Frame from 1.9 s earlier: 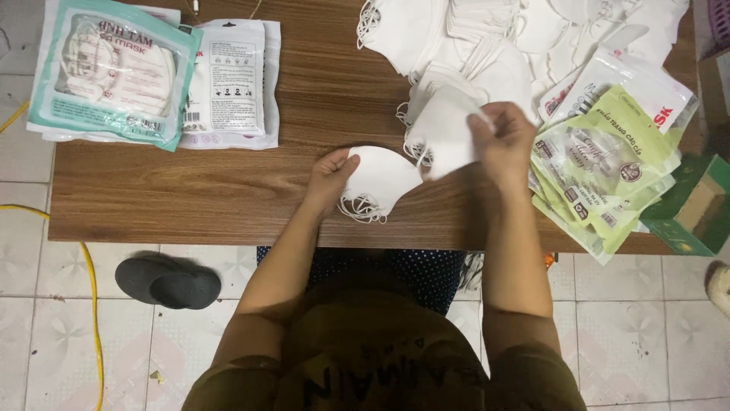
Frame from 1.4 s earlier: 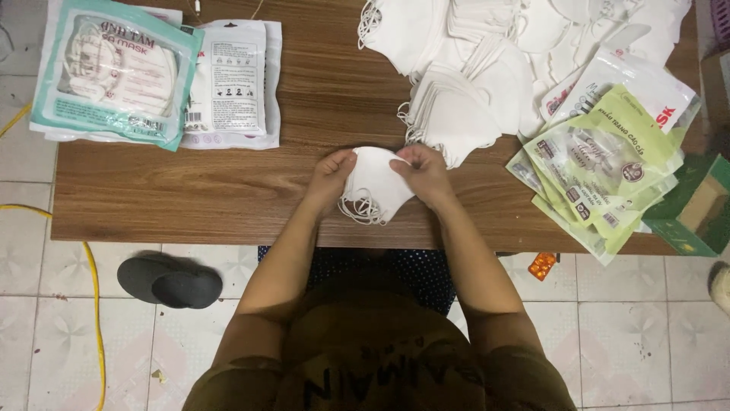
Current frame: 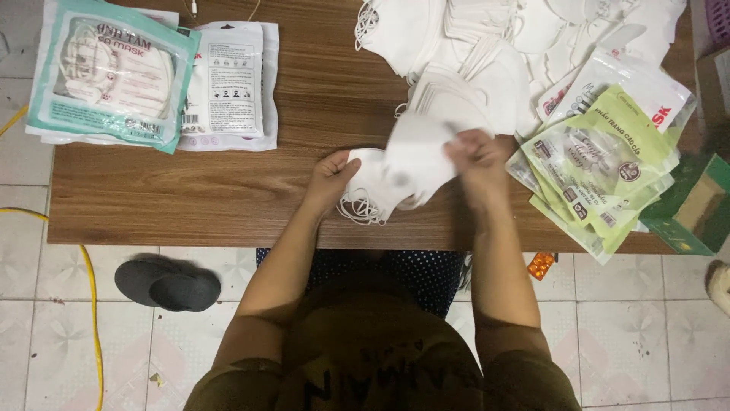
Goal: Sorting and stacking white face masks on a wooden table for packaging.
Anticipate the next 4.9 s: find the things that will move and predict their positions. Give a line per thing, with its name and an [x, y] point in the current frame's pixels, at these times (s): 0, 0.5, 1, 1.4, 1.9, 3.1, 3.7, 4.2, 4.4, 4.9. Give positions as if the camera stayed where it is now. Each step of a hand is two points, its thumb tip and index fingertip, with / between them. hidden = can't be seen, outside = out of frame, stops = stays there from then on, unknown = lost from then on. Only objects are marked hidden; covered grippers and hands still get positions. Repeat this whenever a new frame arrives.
white face mask: [420, 154] [378, 179] hidden hidden hidden hidden hidden hidden hidden hidden
white face mask: hidden hidden hidden hidden hidden [449, 117] [448, 119] [378, 180] [378, 179] hidden
right hand: [444, 142]/[454, 136] [399, 167]/[405, 164] [460, 130]/[479, 109] [461, 128]/[478, 112] [463, 120]/[473, 119] [446, 135]/[456, 122] [474, 122]/[484, 120] [398, 168]/[406, 162] [396, 167]/[402, 161] [460, 136]/[478, 118]

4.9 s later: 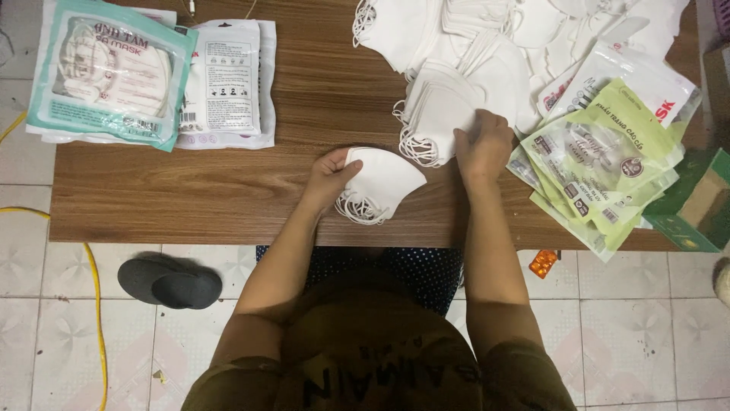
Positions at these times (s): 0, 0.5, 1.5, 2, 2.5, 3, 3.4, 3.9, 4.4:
stack of white face masks: [382, 182] [383, 182] [382, 182] [381, 181] [382, 182] [367, 182] [378, 178] [374, 188] [376, 195]
white face mask: hidden hidden [455, 118] [457, 114] [454, 115] [400, 164] [380, 175] hidden hidden
right hand: [460, 132]/[478, 114] [463, 126]/[471, 123] [473, 135]/[495, 121] [483, 124]/[504, 112] [491, 117]/[504, 127] [434, 154]/[435, 150] [414, 162]/[414, 159] [385, 192]/[387, 167] [383, 194]/[392, 175]

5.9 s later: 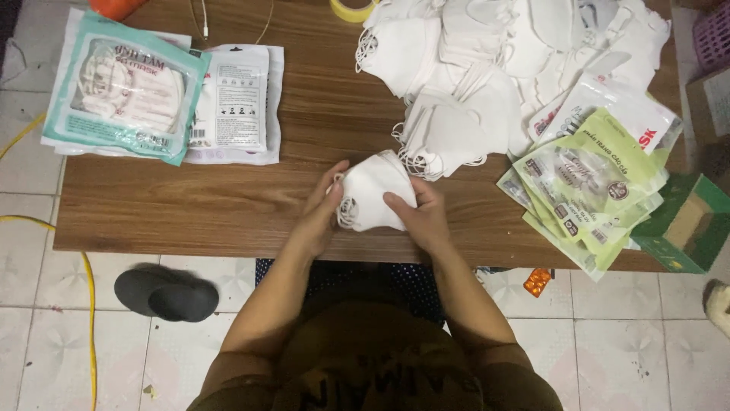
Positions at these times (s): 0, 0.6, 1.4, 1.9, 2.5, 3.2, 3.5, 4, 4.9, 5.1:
stack of white face masks: [375, 192] [358, 225] [362, 227] stops
left hand: [341, 181]/[347, 163] [335, 167]/[366, 183] [338, 167]/[360, 205] [337, 168]/[355, 199] [340, 168]/[356, 202] [342, 170]/[359, 198] stops
right hand: [384, 198]/[391, 182] [389, 220]/[382, 197] [390, 214]/[382, 210] [384, 227]/[388, 203] [383, 228]/[387, 202] [382, 219]/[388, 185] [372, 227]/[372, 201] [385, 220]/[380, 200] [375, 226]/[377, 196] [370, 235]/[375, 199]

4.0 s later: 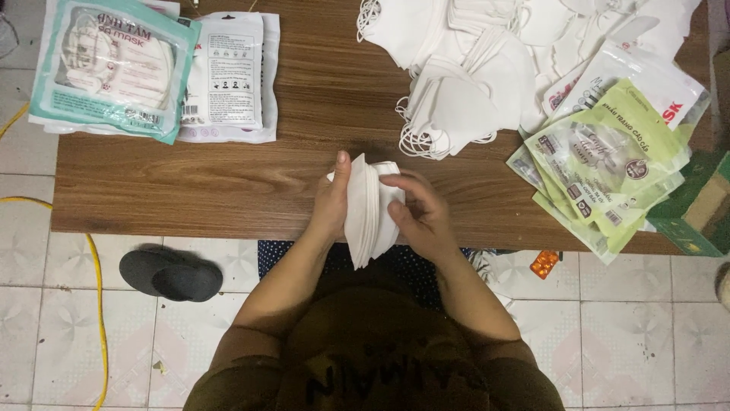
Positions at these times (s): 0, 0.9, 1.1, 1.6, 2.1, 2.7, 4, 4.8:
stack of white face masks: [371, 209] [370, 209] [371, 209] [370, 206] [369, 206] [370, 204] [382, 180] [386, 178]
left hand: [344, 152]/[363, 179] [341, 150]/[364, 172] [341, 152]/[363, 174] [341, 150]/[363, 174] [339, 149]/[362, 169] [340, 149]/[359, 171] [379, 199]/[366, 173] [371, 197]/[370, 173]
right hand: [389, 202]/[384, 180] [378, 208]/[381, 177] [373, 217]/[378, 179] [380, 208]/[380, 178] [381, 209]/[385, 174] [379, 203]/[388, 161] [392, 196]/[406, 144] [395, 181]/[407, 151]

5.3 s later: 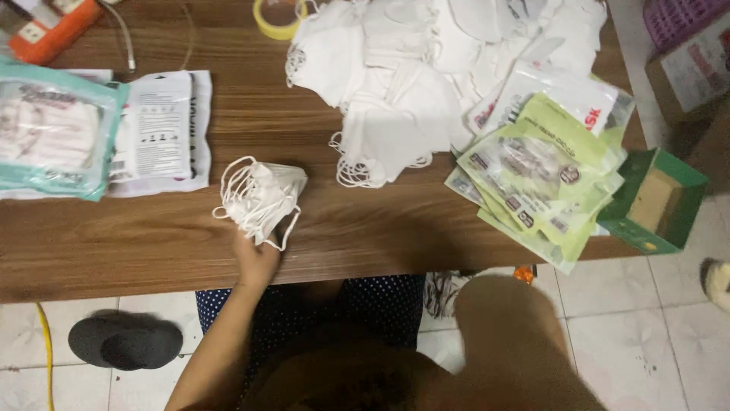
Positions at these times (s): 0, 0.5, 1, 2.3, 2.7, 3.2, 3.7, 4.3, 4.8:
stack of white face masks: [262, 199] [271, 208] [256, 198] [359, 260] [382, 257] [408, 221] [408, 220] [326, 275] [324, 272]
light green mask pouch: [540, 162] [540, 162] [551, 168] [286, 199] [286, 199] [279, 194] [263, 214] [289, 218] [291, 213]
left hand: [273, 231]/[264, 215] [277, 239]/[271, 221] [279, 224]/[272, 213] [328, 281]/[343, 255] [352, 272]/[364, 247] [355, 192]/[321, 148] [328, 238]/[305, 197] [311, 235]/[315, 225] [307, 237]/[312, 229]

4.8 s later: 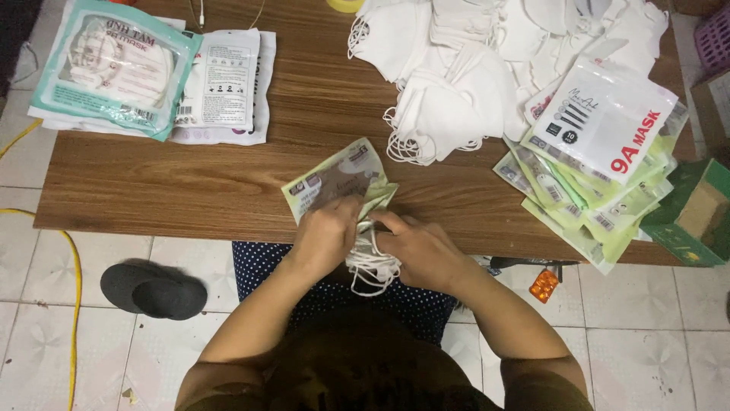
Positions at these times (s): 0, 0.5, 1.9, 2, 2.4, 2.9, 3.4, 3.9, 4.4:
stack of white face masks: [370, 249] [361, 257] [362, 243] [363, 251] [308, 215] [185, 72] stops
light green mask pouch: [339, 188] [343, 209] [384, 239] [383, 250] [324, 193] [188, 62] stops
white face mask: hidden hidden hidden hidden hidden hidden [448, 128] [441, 126] [427, 148]
left hand: [354, 213]/[358, 206] [334, 213]/[334, 201] [380, 222]/[358, 184] [353, 234]/[337, 185] [280, 194]/[273, 184] [152, 71]/[107, 62] [216, 82]/[179, 60] [259, 97]/[217, 59] [350, 184]/[350, 167]
right hand: [406, 257]/[385, 250] [389, 261]/[375, 257] [394, 202]/[387, 195] [397, 199]/[391, 189] [425, 189]/[424, 164] [426, 208]/[424, 189] [454, 195]/[456, 176] [444, 140]/[466, 103] [441, 149]/[445, 147]

